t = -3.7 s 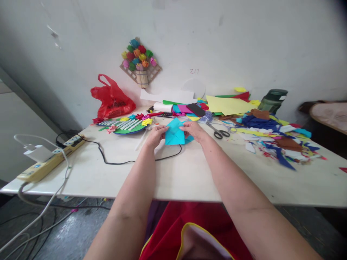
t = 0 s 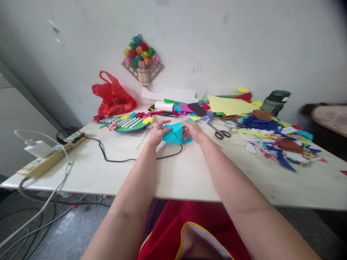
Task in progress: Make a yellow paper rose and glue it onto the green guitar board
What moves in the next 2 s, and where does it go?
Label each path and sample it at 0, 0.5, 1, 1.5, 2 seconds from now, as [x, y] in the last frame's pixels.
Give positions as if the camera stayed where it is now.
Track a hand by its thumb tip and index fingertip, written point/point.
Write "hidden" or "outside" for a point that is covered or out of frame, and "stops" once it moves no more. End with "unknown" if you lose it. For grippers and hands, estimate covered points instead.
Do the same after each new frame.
right hand: [180, 120]/[180, 128] [179, 127]/[182, 130] [180, 124]/[182, 129] [178, 126]/[182, 130] [177, 126]/[182, 131]

